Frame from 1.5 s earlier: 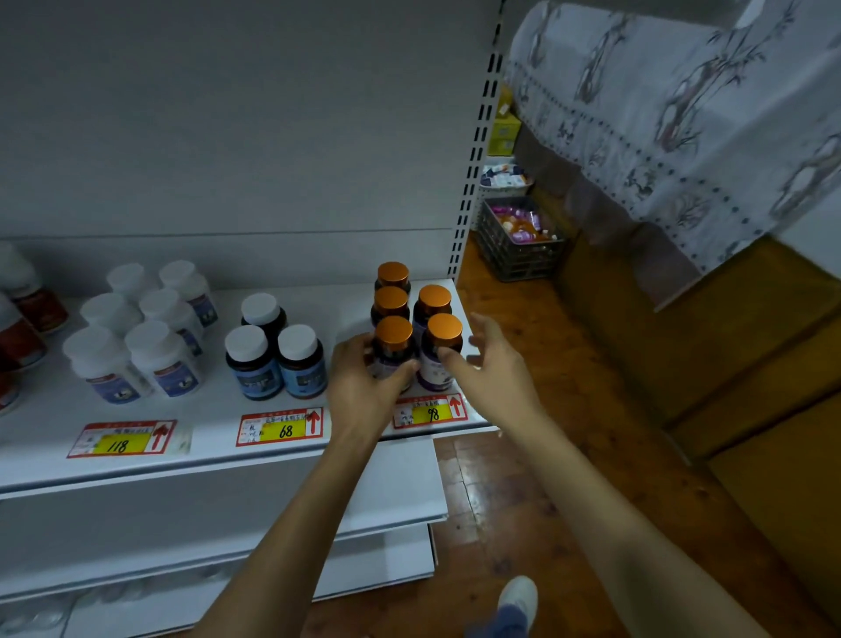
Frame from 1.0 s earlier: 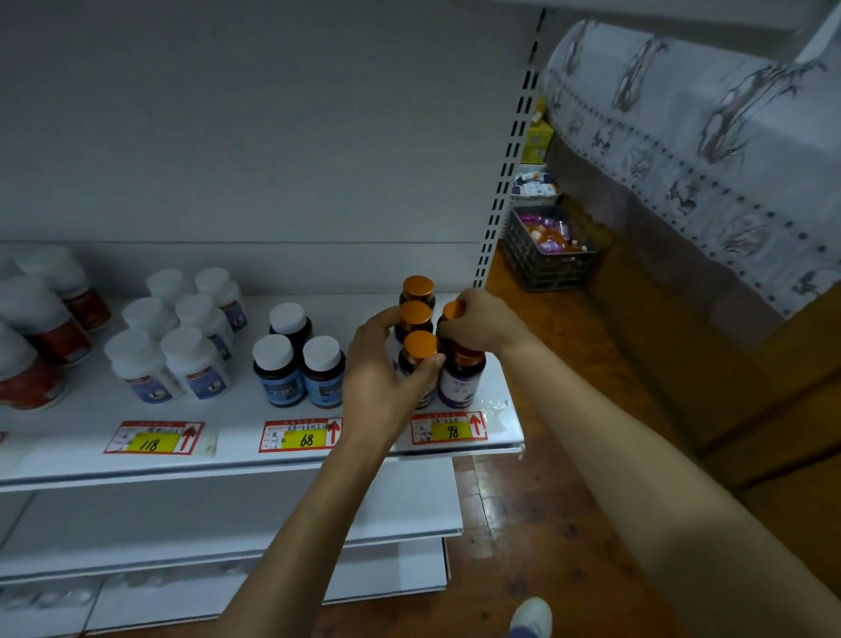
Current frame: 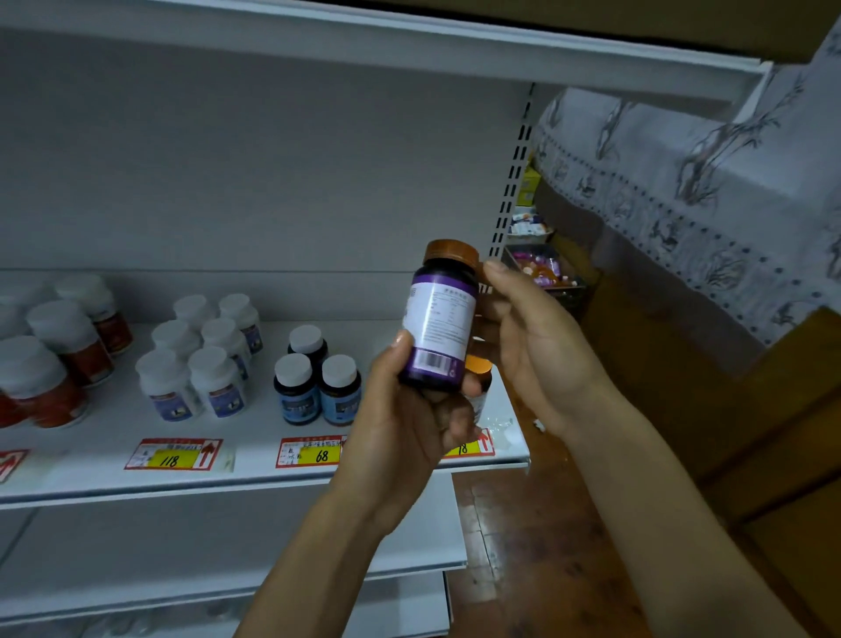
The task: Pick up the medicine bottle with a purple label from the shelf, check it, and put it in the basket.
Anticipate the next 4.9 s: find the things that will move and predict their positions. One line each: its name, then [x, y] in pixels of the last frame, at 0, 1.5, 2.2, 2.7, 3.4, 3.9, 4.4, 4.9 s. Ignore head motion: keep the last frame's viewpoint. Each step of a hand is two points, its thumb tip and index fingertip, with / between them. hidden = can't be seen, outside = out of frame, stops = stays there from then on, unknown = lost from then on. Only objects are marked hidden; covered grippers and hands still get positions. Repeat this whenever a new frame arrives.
purple-label bottle with orange cap: [440, 316] [414, 331] [446, 339] [450, 336] [454, 334] [479, 311] [460, 340] [459, 341]
left hand: [418, 331]/[472, 338] [427, 366]/[399, 329] [454, 381]/[428, 332] [445, 388]/[416, 317] [420, 353]/[458, 366] [452, 427]/[439, 372] [446, 429]/[437, 376] [427, 388]/[419, 362]
right hand: [481, 265]/[444, 282] [430, 326]/[417, 298] [455, 345]/[446, 309] [461, 350]/[455, 314] [468, 306]/[455, 300] [462, 298]/[479, 284] [437, 313]/[454, 324] [400, 323]/[434, 319]

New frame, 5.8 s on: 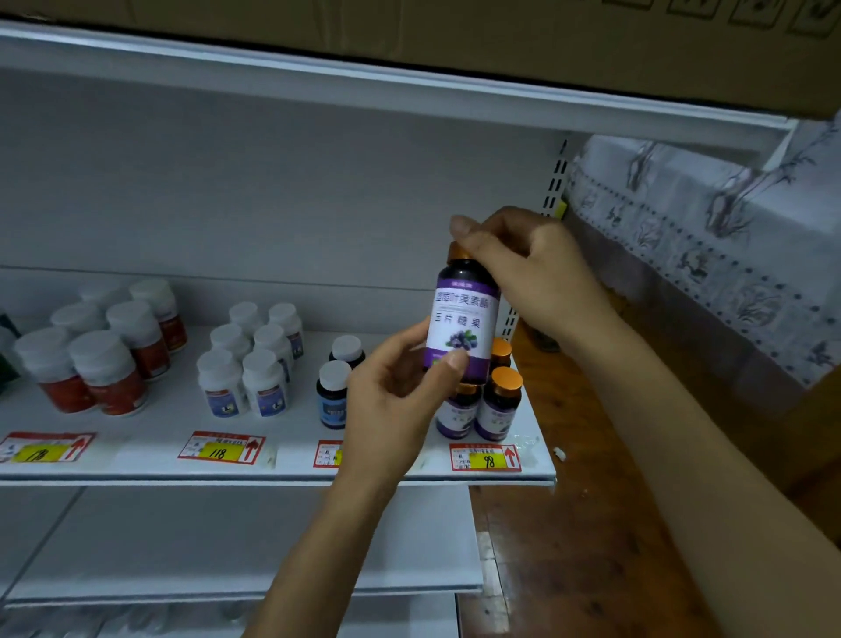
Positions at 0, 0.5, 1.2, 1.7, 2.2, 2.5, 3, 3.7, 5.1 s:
purple-label bottle with orange cap: [463, 316] [435, 317] [449, 305] [449, 328] [445, 345] [452, 334] [466, 335] [454, 360] [454, 360]
left hand: [462, 353]/[450, 321] [411, 335]/[473, 340] [426, 326]/[447, 325] [458, 375]/[399, 303] [451, 390]/[422, 336] [450, 359]/[460, 355] [480, 401]/[477, 377] [477, 400]/[477, 378] [420, 359]/[496, 371]
right hand: [453, 214]/[465, 253] [454, 288]/[455, 259] [460, 312]/[463, 248] [456, 333]/[454, 280] [480, 336]/[461, 277] [469, 288]/[454, 282] [449, 314]/[471, 301] [442, 326]/[459, 313] [473, 282]/[468, 283]

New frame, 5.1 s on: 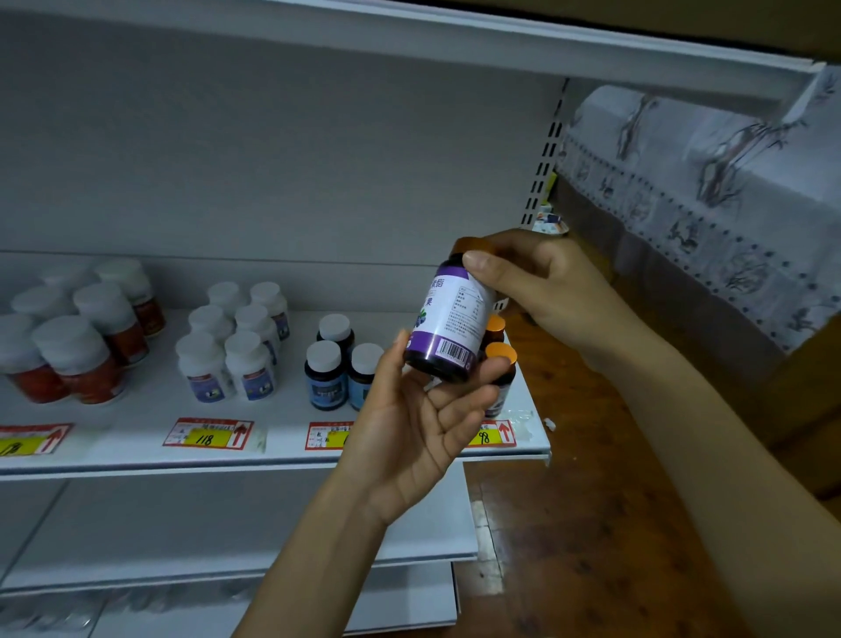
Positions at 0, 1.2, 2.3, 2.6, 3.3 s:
purple-label bottle with orange cap: [453, 312] [459, 345] outside hidden hidden
left hand: [412, 337]/[492, 348] [442, 380]/[442, 373] outside unknown
right hand: [467, 253]/[461, 254] [469, 353]/[475, 274] outside unknown

